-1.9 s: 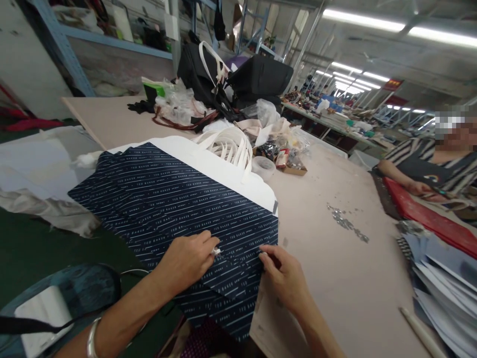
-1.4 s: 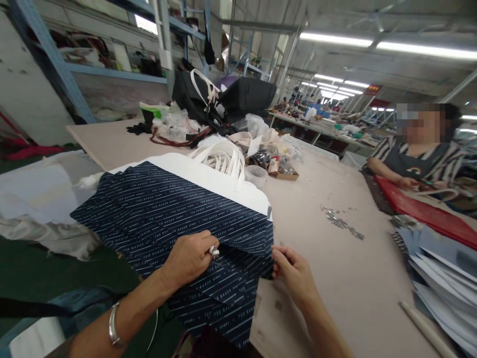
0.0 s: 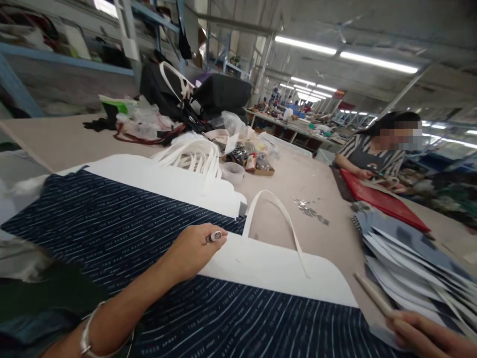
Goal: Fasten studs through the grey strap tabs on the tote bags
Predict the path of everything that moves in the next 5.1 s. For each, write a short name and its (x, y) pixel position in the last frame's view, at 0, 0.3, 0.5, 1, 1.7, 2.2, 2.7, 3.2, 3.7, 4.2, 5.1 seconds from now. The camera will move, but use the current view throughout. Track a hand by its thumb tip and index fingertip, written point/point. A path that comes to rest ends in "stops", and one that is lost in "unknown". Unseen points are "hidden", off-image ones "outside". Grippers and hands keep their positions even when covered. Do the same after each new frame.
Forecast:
navy and white tote panel with strap: (250, 290) (279, 313) (284, 314) (278, 318) (279, 319) (280, 317) (281, 318) (279, 314) (279, 318) (278, 328) (297, 272)
small metal studs: (215, 237) (264, 252) (274, 251) (278, 251) (287, 252) hidden hidden hidden hidden hidden hidden
left hand: (223, 235)/(227, 237) (264, 253)/(265, 258) (276, 254)/(271, 256) (277, 265)/(272, 258) (288, 268)/(281, 257) (296, 284)/(291, 278) (299, 294)/(299, 296) (300, 289)/(300, 292) (301, 290)/(297, 293) (298, 292)/(297, 299) (306, 252)/(310, 253)

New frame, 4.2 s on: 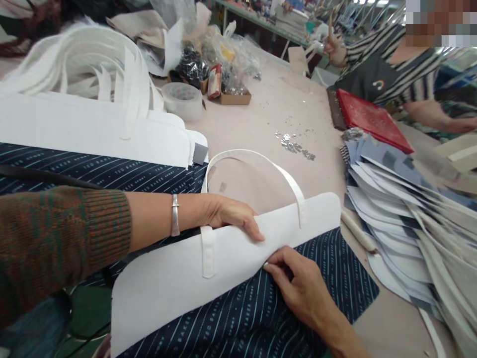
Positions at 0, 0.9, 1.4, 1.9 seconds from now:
navy and white tote panel with strap: (240, 280) (259, 232) (249, 231) (243, 231)
left hand: (263, 245)/(264, 248) (272, 205)/(280, 203) unknown
right hand: (270, 265)/(270, 270) (357, 255)/(353, 247) (312, 240)/(313, 233) (260, 250)/(258, 237)

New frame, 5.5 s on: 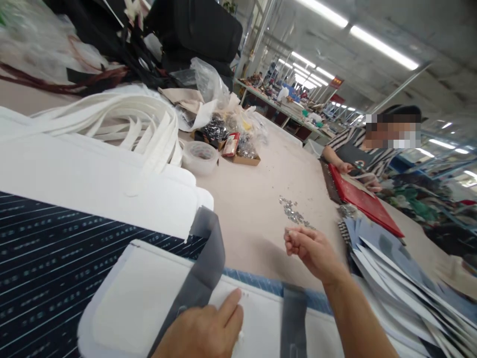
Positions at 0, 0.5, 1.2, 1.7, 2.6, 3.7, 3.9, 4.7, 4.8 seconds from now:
navy and white tote panel with strap: (224, 313) (221, 328) (221, 327) (222, 330) (219, 324) (216, 324) (222, 328) (213, 323) (212, 324)
cream-handled hand tool: outside outside outside (369, 346) (293, 300) (284, 301) (291, 306) (255, 296) (249, 289)
small metal washer: (287, 234) (248, 286) (244, 294) hidden hidden hidden hidden hidden hidden
left hand: (221, 325)/(236, 314) (231, 331)/(237, 325) (230, 332)/(238, 322) (228, 333)/(249, 303) (229, 336)/(249, 304) (231, 336)/(246, 309) (234, 337)/(249, 306) (230, 335)/(241, 316) (230, 336)/(241, 316)
right hand: (292, 232)/(285, 232) (257, 292)/(247, 290) (253, 301)/(244, 297) (363, 338)/(360, 319) (320, 273)/(315, 289) (306, 273)/(293, 285) (314, 273)/(302, 287) (245, 266)/(237, 283) (236, 259)/(232, 277)

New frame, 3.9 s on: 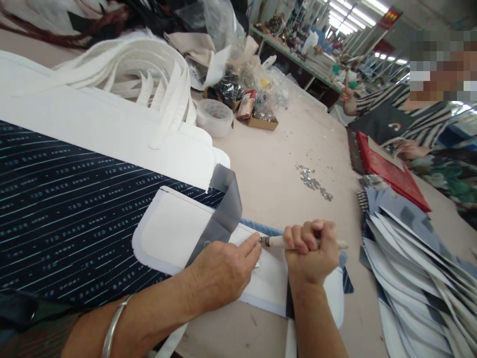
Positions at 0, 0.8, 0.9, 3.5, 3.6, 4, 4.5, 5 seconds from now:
navy and white tote panel with strap: (238, 257) (228, 253) (227, 254) outside outside outside outside outside
cream-handled hand tool: (302, 243) (271, 229) (266, 223) hidden outside outside outside (389, 312)
small metal studs: hidden hidden hidden hidden hidden hidden (342, 350) outside
right hand: (327, 218)/(314, 230) (260, 208)/(252, 223) (252, 202)/(247, 218) unknown

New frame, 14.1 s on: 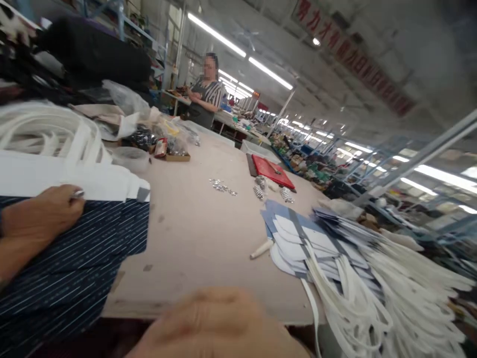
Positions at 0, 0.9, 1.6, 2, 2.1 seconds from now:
navy and white tote panel with strap: (71, 219) outside outside outside outside

